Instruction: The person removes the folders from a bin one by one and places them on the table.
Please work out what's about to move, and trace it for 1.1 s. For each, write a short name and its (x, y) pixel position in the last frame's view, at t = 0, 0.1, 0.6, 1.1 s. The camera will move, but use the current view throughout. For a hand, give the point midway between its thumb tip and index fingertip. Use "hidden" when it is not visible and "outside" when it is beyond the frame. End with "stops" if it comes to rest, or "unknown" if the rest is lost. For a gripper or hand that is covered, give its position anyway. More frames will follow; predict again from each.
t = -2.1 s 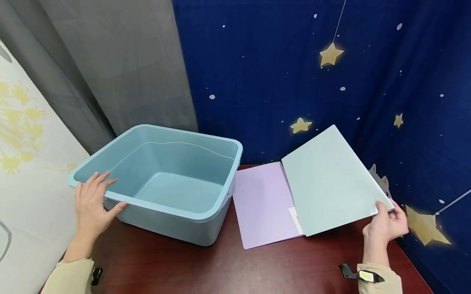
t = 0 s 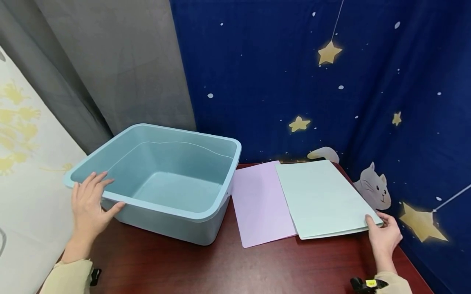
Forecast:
right hand: (371, 215) (371, 214) (368, 208) (360, 204)

